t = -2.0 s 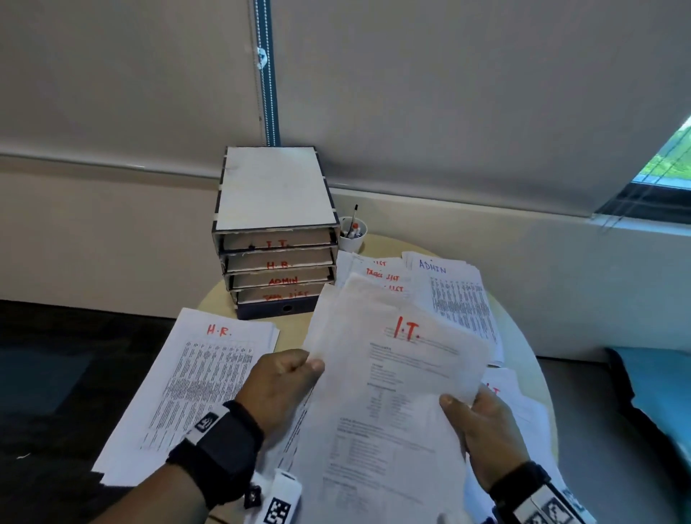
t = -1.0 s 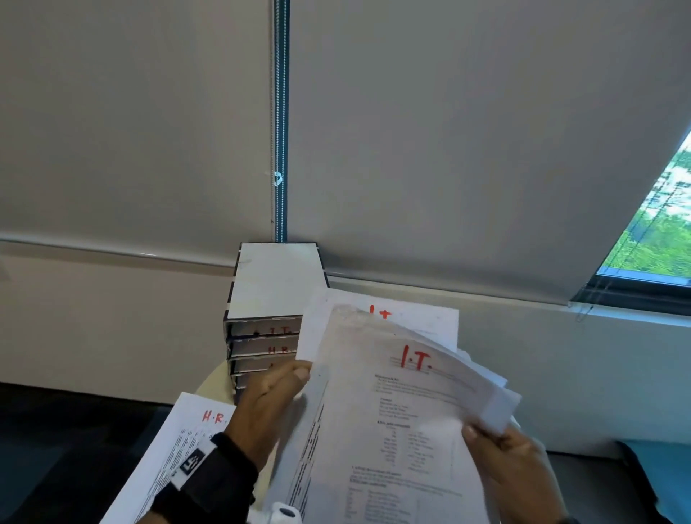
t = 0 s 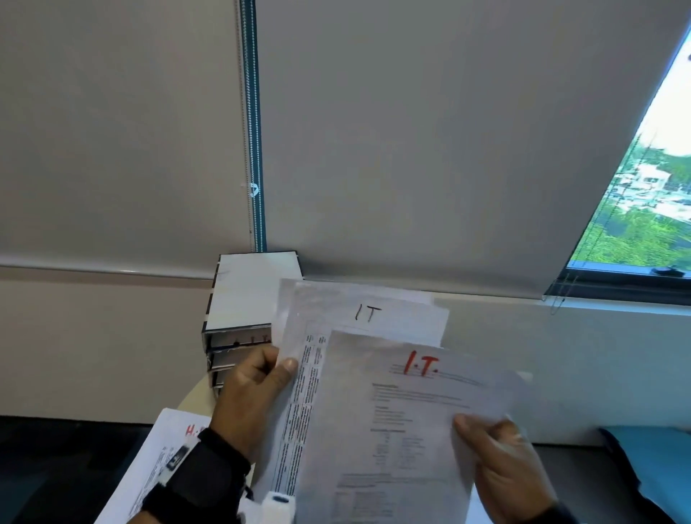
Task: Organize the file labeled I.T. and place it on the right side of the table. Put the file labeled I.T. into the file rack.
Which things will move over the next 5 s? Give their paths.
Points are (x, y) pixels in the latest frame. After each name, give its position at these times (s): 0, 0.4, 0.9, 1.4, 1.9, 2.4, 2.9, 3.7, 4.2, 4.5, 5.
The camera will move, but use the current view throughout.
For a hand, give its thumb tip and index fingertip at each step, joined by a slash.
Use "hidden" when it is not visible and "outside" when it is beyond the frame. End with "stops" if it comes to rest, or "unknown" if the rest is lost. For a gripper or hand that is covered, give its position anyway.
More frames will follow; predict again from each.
paper stack labeled I.T.: (383, 421) (383, 422) outside outside outside outside outside (334, 437) (354, 499) (354, 496) (356, 507)
left hand: (295, 363)/(293, 373) (329, 382)/(324, 356) (339, 447)/(336, 423) outside outside outside (417, 487)/(418, 478) (280, 448)/(284, 416) (325, 486)/(317, 458) (318, 489)/(310, 461) (327, 514)/(328, 487)
right hand: (452, 439)/(435, 401) (436, 407)/(443, 391) outside/(475, 513) outside outside outside (446, 482)/(435, 487) (390, 473)/(396, 461) (390, 516)/(395, 487) (397, 512)/(397, 479) (394, 523)/(392, 518)

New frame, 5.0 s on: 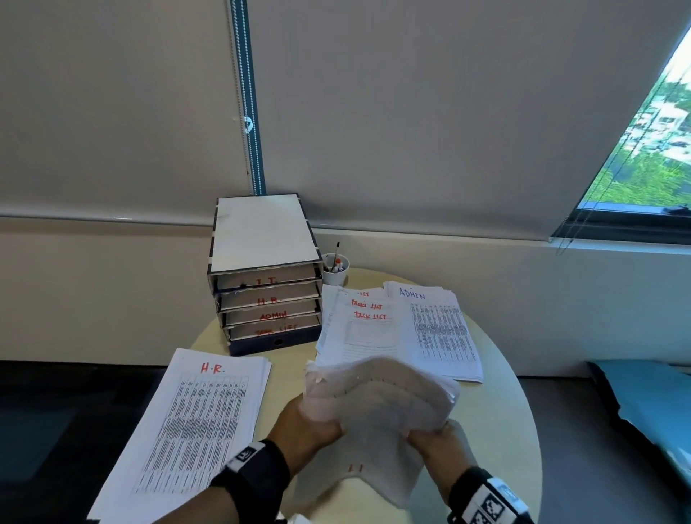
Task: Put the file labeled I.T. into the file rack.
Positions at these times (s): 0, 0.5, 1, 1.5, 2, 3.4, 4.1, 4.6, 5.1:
paper stack labeled I.T.: (369, 427) (353, 360) (353, 339) (378, 404) (373, 453) (356, 422) (284, 358) (278, 347) (269, 343)
left hand: (344, 433)/(343, 410) (320, 352)/(320, 343) (309, 344)/(314, 337) (299, 388)/(308, 367) (308, 454)/(304, 449) (331, 453)/(321, 426) (243, 344)/(250, 344) (232, 342)/(241, 329) (221, 336)/(230, 330)
right hand: (405, 440)/(403, 436) (414, 409)/(410, 400) (412, 403)/(411, 369) (456, 401)/(452, 391) (440, 479)/(440, 476) (389, 466)/(390, 469) (342, 393)/(335, 384) (332, 394)/(326, 385) (314, 390)/(309, 384)

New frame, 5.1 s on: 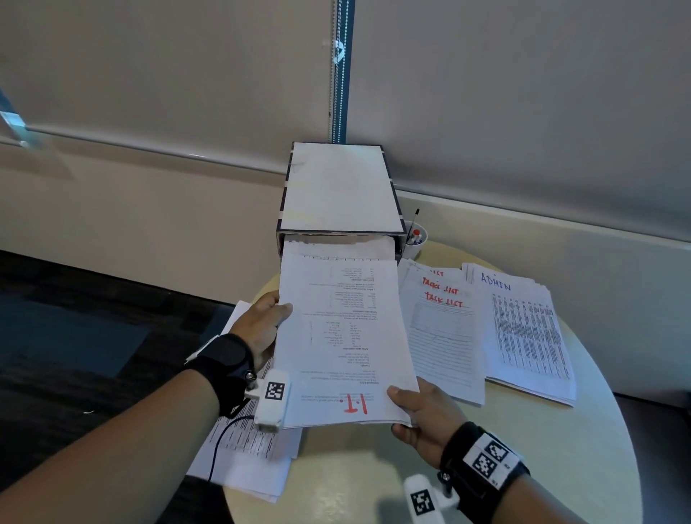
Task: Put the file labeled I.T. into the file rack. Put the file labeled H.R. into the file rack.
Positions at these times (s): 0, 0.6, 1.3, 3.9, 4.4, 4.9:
paper stack labeled I.T.: (343, 330) (347, 304) (344, 256) (344, 249) stops
left hand: (289, 308)/(297, 301) (293, 291)/(305, 288) (310, 263)/(309, 266) unknown
right hand: (386, 390)/(379, 380) (393, 345)/(389, 336) (404, 303)/(401, 309) unknown

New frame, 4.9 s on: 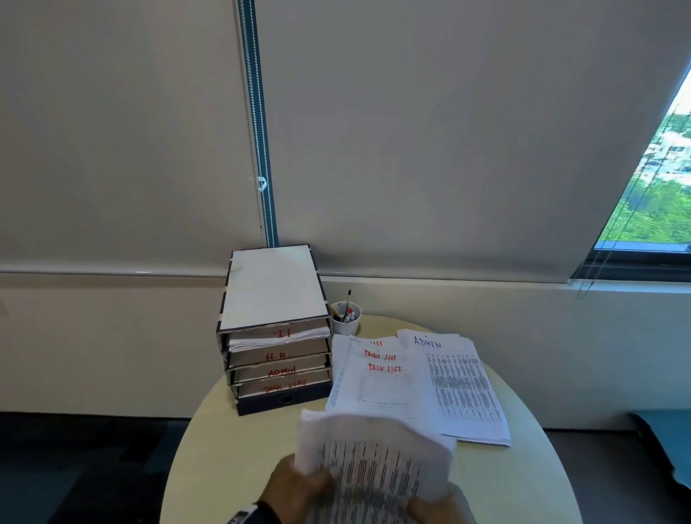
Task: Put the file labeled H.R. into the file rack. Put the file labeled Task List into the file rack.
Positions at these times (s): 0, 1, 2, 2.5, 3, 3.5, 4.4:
paper stack labeled H.R.: hidden (361, 493) (360, 516) (338, 395) (320, 482) (295, 440) (286, 375)

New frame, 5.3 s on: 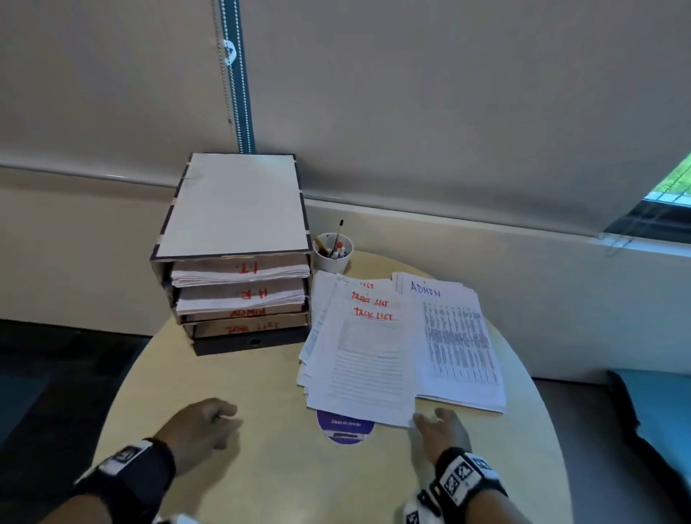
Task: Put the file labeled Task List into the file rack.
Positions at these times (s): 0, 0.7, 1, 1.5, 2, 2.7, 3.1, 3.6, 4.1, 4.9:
paper stack labeled Task List: (362, 348) (362, 344) (363, 345) (367, 345) (330, 382) (310, 432) (298, 391) (288, 475) (267, 467) (268, 510)
left hand: (235, 419)/(235, 415) (331, 355)/(309, 355) (328, 353)/(320, 352) (326, 354)/(322, 347) (290, 391)/(289, 396) (230, 467)/(198, 404) (224, 431)/(234, 398) (230, 478)/(236, 417) (213, 426)/(225, 407) (142, 491)/(185, 437)
right hand: (416, 414)/(431, 414) (390, 406)/(398, 392) (392, 406)/(400, 388) (393, 403)/(399, 390) (401, 423)/(425, 391) (371, 452)/(377, 437) (347, 444)/(355, 439) (339, 489)/(350, 460) (351, 484)/(362, 458) (391, 498)/(392, 484)

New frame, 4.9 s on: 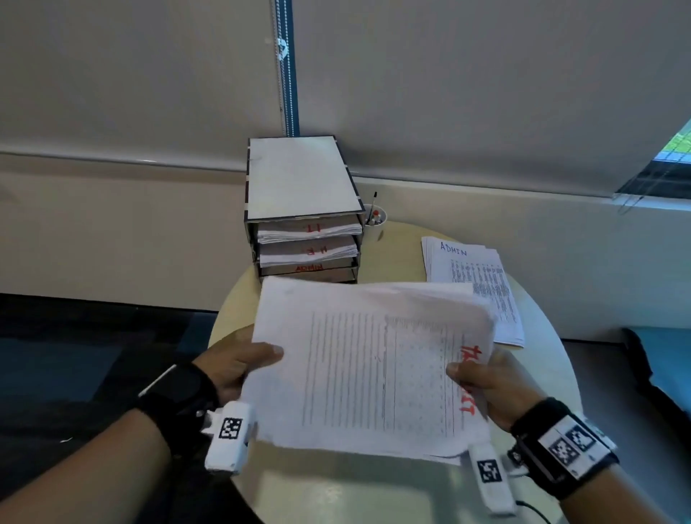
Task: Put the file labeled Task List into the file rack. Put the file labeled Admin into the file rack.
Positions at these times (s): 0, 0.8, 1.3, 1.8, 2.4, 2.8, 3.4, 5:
paper stack labeled Task List: (369, 367) (356, 384) (369, 304) (373, 380) (358, 372) (334, 381) (329, 337) (303, 293)
left hand: (288, 355)/(296, 338) (314, 370)/(315, 366) (326, 349)/(322, 325) (334, 399)/(325, 368) (332, 378)/(329, 370) (301, 356)/(305, 353) (288, 316)/(292, 311) unknown
right hand: (447, 369)/(446, 364) (425, 379)/(412, 361) (396, 346)/(397, 321) (401, 402)/(400, 377) (390, 393)/(389, 386) (384, 411)/(380, 402) (376, 351)/(366, 344) (481, 315)/(506, 326)

